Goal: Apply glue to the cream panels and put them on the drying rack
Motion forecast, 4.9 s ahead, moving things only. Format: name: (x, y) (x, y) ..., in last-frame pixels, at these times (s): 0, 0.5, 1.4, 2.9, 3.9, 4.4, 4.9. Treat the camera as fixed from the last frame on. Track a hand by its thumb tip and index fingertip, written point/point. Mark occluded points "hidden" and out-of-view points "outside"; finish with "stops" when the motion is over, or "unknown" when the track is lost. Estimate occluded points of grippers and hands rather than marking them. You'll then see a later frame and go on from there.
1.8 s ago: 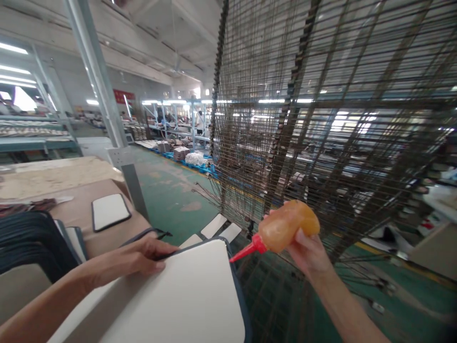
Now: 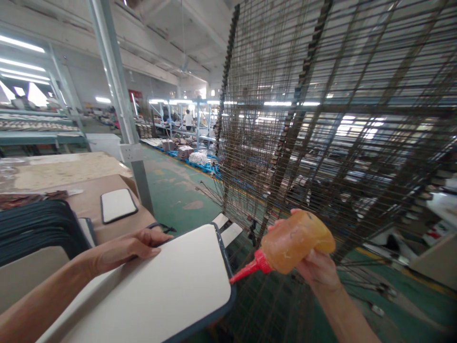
amber glue bottle with red nozzle: (293, 243) (294, 248) (272, 243) (241, 258) (238, 275) (244, 276) (250, 224)
cream panel with dark trim: (157, 293) (163, 278) (157, 273) (151, 277) (161, 260) (170, 249) (177, 241)
left hand: (164, 254)/(185, 247) (169, 246)/(187, 237) (165, 242)/(179, 234) (161, 225)/(171, 220) (160, 215)/(167, 208) unknown
right hand: (307, 245)/(291, 215) (308, 251)/(313, 221) (276, 245)/(292, 222) (248, 262)/(256, 229) (243, 283)/(253, 236) (249, 282)/(259, 245) (257, 222)/(255, 213)

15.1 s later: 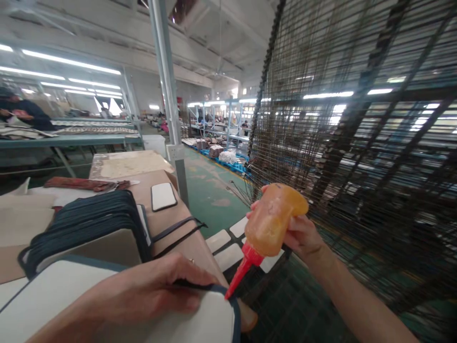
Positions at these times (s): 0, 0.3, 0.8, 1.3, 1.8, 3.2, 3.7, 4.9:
amber glue bottle with red nozzle: (271, 223) (277, 226) (275, 232) (273, 236) (279, 237) (288, 255) (289, 253) (262, 238)
cream panel with dark trim: (121, 313) (112, 329) (97, 341) outside (114, 337) (133, 315) (153, 285) (162, 277)
left hand: (205, 307)/(229, 303) (203, 311)/(225, 297) (190, 313)/(212, 307) (178, 317)/(199, 295) (179, 290)/(202, 283) (176, 250)/(193, 239) (171, 234)/(183, 219) (170, 226)/(179, 216)
right hand: (288, 221)/(266, 187) (295, 227)/(271, 191) (290, 233)/(272, 195) (285, 234)/(270, 193) (294, 242)/(286, 199) (300, 259)/(285, 211) (303, 260)/(308, 219) (273, 240)/(281, 206)

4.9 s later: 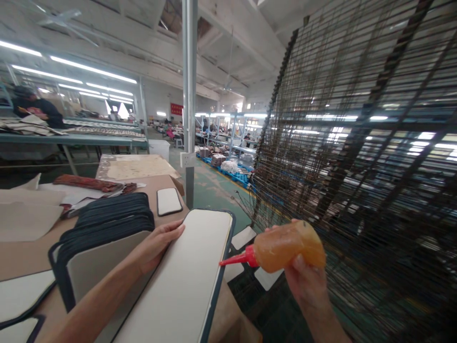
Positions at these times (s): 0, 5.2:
amber glue bottle with red nozzle: (284, 248) (278, 271)
cream panel with dark trim: (182, 281) (235, 253)
right hand: (299, 250)/(299, 219) (293, 273)/(282, 261)

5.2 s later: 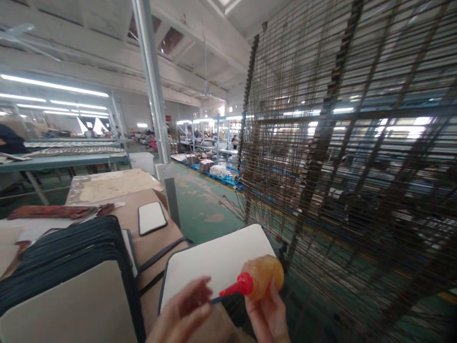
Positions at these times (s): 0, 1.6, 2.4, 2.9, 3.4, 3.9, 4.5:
amber glue bottle with red nozzle: (260, 277) (303, 245) (311, 260) (318, 265) (323, 267) (312, 263) (288, 266)
cream panel with dark trim: (214, 267) (192, 341) (182, 334) (176, 330) (183, 311) (188, 296) (183, 297)
right hand: (275, 277)/(264, 266) (322, 249)/(303, 212) (330, 263)/(306, 222) (339, 269)/(309, 224) (342, 273)/(338, 232) (323, 265)/(334, 239) (296, 267)/(306, 240)

